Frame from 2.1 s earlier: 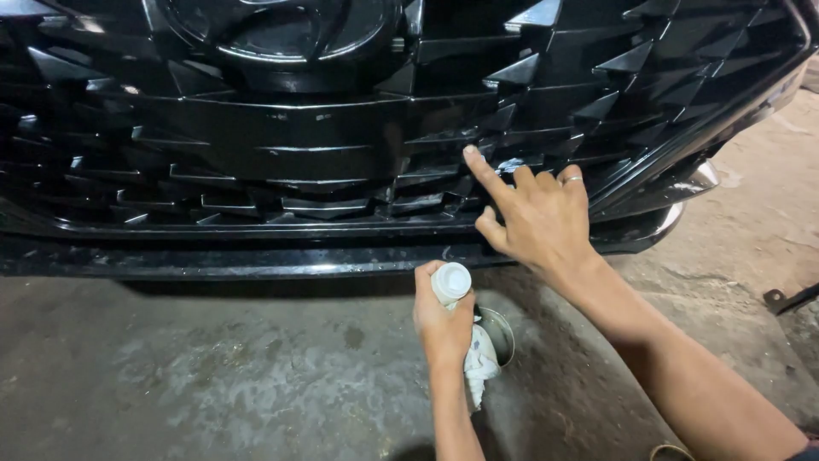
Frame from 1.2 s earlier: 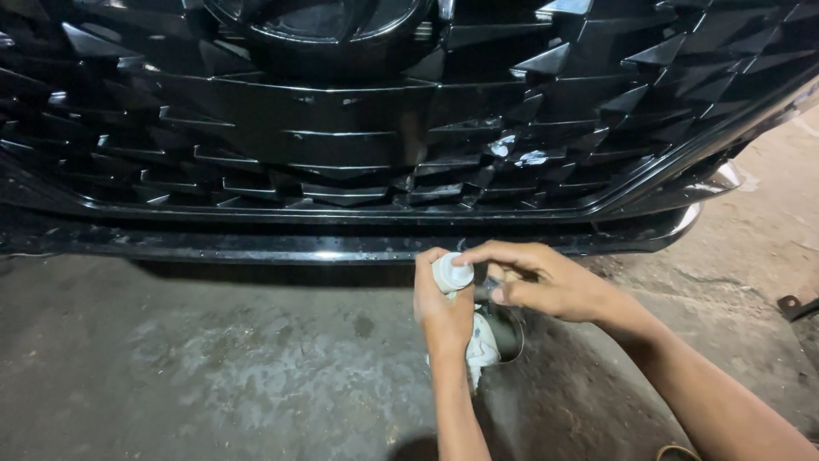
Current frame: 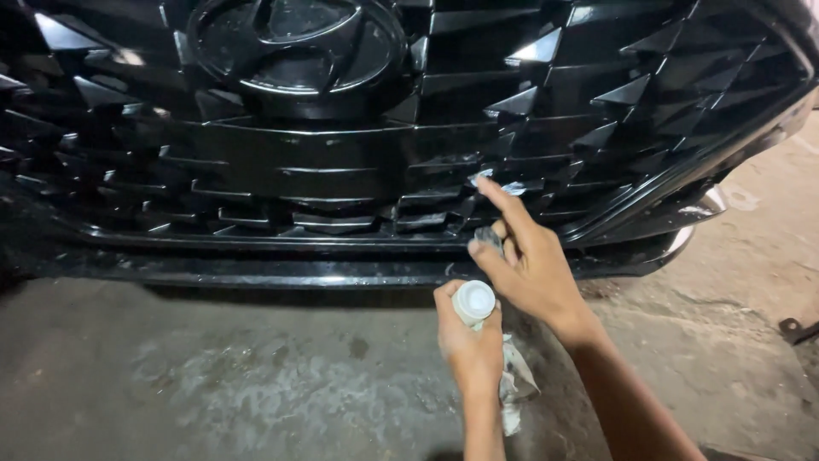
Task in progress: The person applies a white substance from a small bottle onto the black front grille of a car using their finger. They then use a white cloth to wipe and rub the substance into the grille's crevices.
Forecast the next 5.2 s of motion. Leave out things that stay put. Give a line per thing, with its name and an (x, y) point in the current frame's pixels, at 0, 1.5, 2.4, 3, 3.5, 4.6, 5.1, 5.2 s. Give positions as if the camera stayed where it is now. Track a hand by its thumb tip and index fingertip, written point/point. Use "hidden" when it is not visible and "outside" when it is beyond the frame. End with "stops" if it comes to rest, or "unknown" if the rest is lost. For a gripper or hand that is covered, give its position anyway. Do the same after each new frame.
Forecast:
small white bottle: (473, 303) (419, 309) (430, 310) (430, 315) (423, 312) (427, 315) (421, 313) (417, 313)
white cloth: (514, 380) (460, 387) (451, 386) (448, 403) (446, 402) (442, 399) stops
dark bottle cap: (488, 239) (447, 225) (476, 335) (470, 342) (461, 359) (460, 356) (472, 328) (473, 294)
left hand: (492, 307)/(469, 290) (441, 309)/(417, 293) (440, 316)/(426, 289) (440, 333)/(427, 302) (432, 334)/(417, 300) (429, 322)/(425, 299) (430, 331)/(414, 295) (428, 331)/(410, 299)
right hand: (479, 245)/(477, 178) (435, 228)/(446, 155) (480, 351)/(443, 313) (466, 370)/(442, 314) (459, 380)/(432, 313) (458, 378)/(437, 325) (465, 337)/(448, 282) (467, 306)/(463, 240)

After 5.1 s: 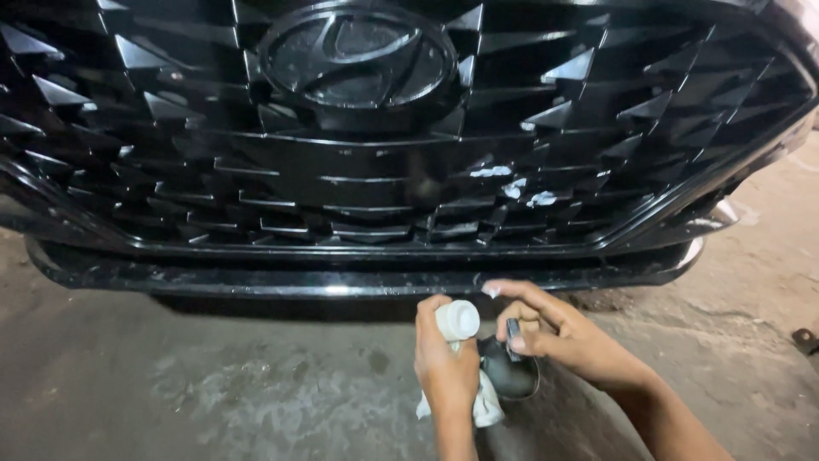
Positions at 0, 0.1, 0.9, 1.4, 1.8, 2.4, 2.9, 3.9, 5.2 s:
small white bottle: (457, 321) (452, 321) (426, 325) (419, 325) (413, 327) (415, 327) (415, 329) (414, 330) (428, 334)
white cloth: (485, 402) (484, 401) (464, 404) (460, 405) (458, 408) (461, 408) (462, 411) (462, 415) (472, 420)
dark bottle cap: (513, 333) (512, 299) (460, 270) (471, 264) (474, 266) hidden hidden (480, 252) hidden
left hand: (465, 340)/(449, 303) (463, 340)/(445, 308) (439, 343)/(419, 313) (433, 345)/(414, 315) (428, 347)/(408, 316) (431, 347)/(411, 317) (430, 348)/(410, 318) (429, 350)/(410, 317) (441, 357)/(422, 324)
right hand: (509, 341)/(485, 289) (508, 312)/(500, 247) (444, 276)/(478, 200) (462, 267)/(485, 204) (469, 265)/(469, 205) (483, 268)/(483, 206) (471, 269)/(470, 210) (466, 260)/(478, 196) (508, 273)/(489, 218)

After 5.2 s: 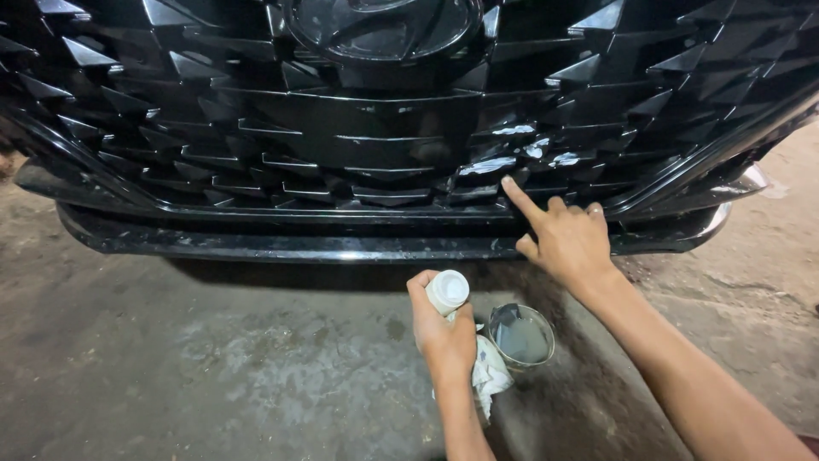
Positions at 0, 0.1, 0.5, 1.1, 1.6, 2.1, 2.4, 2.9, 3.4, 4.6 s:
small white bottle: (447, 292) (445, 291) (449, 291) (449, 291) (454, 292) (465, 291) (467, 293) (462, 293) (459, 294) (438, 300)
white cloth: (489, 371) (488, 371) (493, 369) (494, 369) (495, 370) (493, 366) (494, 367) (494, 372) (494, 376) (474, 380)
dark bottle cap: hidden hidden hidden hidden hidden (524, 330) (511, 325) (538, 317) (511, 243) (475, 235)
left hand: (460, 314)/(441, 282) (458, 313)/(440, 282) (464, 313)/(445, 282) (463, 310)/(445, 281) (469, 308)/(448, 281) (481, 295)/(460, 272) (473, 310)/(465, 275) (473, 311)/(459, 281) (470, 314)/(455, 284) (449, 321)/(434, 290)
right hand: (525, 236)/(507, 180) (531, 230)/(512, 172) (528, 241)/(503, 185) (538, 237)/(514, 182) (531, 245)/(515, 192) (523, 349)/(479, 295) (513, 332)/(480, 294) (535, 316)/(492, 276) (498, 249)/(510, 187) (461, 244)/(470, 181)

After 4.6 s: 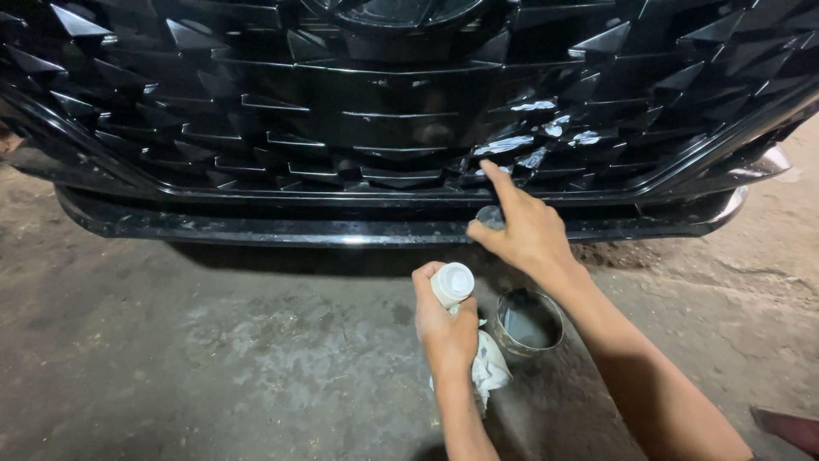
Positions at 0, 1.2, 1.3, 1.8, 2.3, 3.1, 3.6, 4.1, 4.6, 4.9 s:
small white bottle: (452, 284) (454, 287) (455, 286) (455, 288) (452, 289) (465, 283) (497, 278) (502, 279) (500, 277) (486, 273)
white cloth: (489, 366) (498, 368) (498, 368) (496, 368) (492, 368) (494, 363) (512, 361) stops
dark bottle cap: (490, 218) hidden hidden hidden hidden (521, 295) (534, 307) (534, 313) (543, 293) (528, 246)
left hand: (463, 306)/(447, 275) (476, 289)/(447, 270) (477, 291)/(447, 269) (476, 291)/(446, 271) (472, 291)/(443, 270) (478, 290)/(460, 259) (504, 293)/(500, 258) (500, 300)/(507, 260) (504, 298)/(499, 258) (497, 289)/(484, 257)
right hand: (476, 227)/(485, 161) (493, 238)/(476, 183) (496, 232)/(486, 178) (495, 237)/(498, 174) (495, 243)/(507, 178) (515, 317)/(504, 255) (535, 326)/(503, 283) (540, 327)/(510, 288) (536, 311)/(514, 261) (515, 252)/(541, 197)

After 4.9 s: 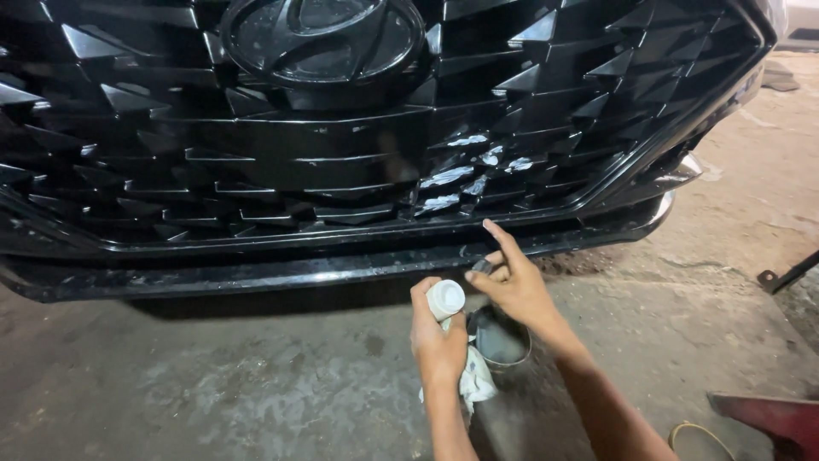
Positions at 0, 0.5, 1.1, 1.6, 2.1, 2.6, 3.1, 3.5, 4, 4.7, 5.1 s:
small white bottle: (444, 300) (433, 303) (429, 307) (424, 308) (419, 308) (412, 310) (406, 312) (428, 311) (444, 310) (456, 310) (431, 307)
white cloth: (475, 379) (469, 385) (464, 385) (462, 386) (458, 385) (454, 387) (449, 386) (458, 389) (419, 400) (480, 384) (398, 394)
dark bottle cap: (481, 269) (454, 269) (453, 272) (441, 276) (441, 269) (423, 272) (436, 289) (449, 306) (457, 305) (474, 301) (448, 305)
left hand: (456, 315)/(440, 285) (446, 312)/(429, 289) (441, 315)/(423, 291) (436, 309)/(419, 290) (431, 319)/(414, 291) (424, 312)/(409, 294) (417, 328)/(400, 295) (434, 327)/(422, 292) (453, 328)/(443, 290) (465, 323)/(455, 300) (436, 318)/(435, 294)
right hand: (470, 277)/(487, 222) (441, 278)/(449, 215) (441, 280)/(454, 214) (432, 283)/(434, 217) (428, 277)/(436, 214) (412, 279)/(408, 221) (422, 280)/(420, 224) (443, 332)/(434, 262) (456, 328)/(449, 292) (474, 324)/(450, 291) (439, 322)/(430, 288)

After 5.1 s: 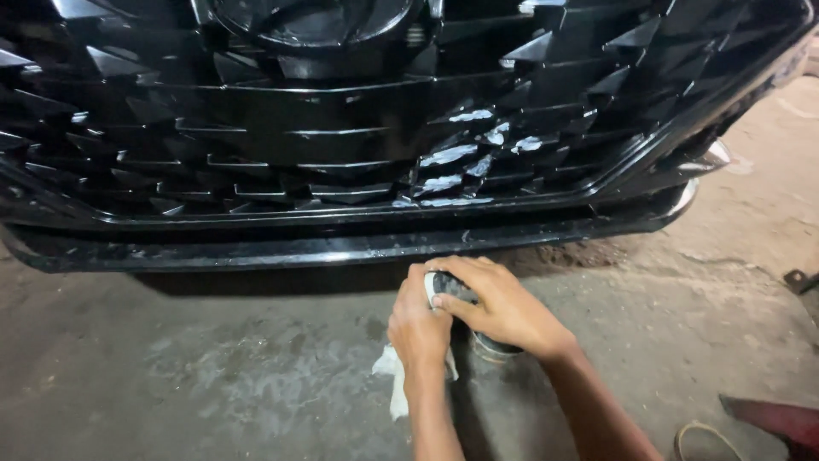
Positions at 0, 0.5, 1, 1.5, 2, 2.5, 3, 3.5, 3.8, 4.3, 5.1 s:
small white bottle: (431, 288) (440, 288) (436, 291) (431, 283) (425, 281) (426, 279) (436, 278) (472, 276) (491, 276) (508, 274) (525, 275)
white cloth: (393, 374) (442, 364) (434, 369) (438, 363) (379, 364) (381, 359) (392, 354) (478, 358) (495, 358) (511, 353) (527, 353)
dark bottle cap: (447, 286) (479, 292) (472, 286) (458, 296) (460, 303) (464, 303) (477, 286) (560, 245) (588, 233) (600, 229) (589, 238)
left hand: (435, 299)/(436, 275) (445, 298)/(442, 273) (437, 304)/(440, 279) (437, 299)/(433, 271) (418, 296)/(422, 269) (419, 293)/(422, 266) (429, 290)/(430, 266) (475, 292)/(469, 264) (496, 290)/(488, 263) (512, 290)/(505, 263) (529, 290)/(521, 263)
right hand: (436, 303)/(429, 268) (472, 304)/(457, 273) (479, 317)/(452, 296) (454, 314)/(445, 270) (451, 327)/(437, 287) (454, 325)/(435, 283) (471, 307)/(469, 260) (560, 237)/(567, 204) (587, 225)/(611, 187) (578, 235)/(617, 173) (568, 245)/(618, 183)

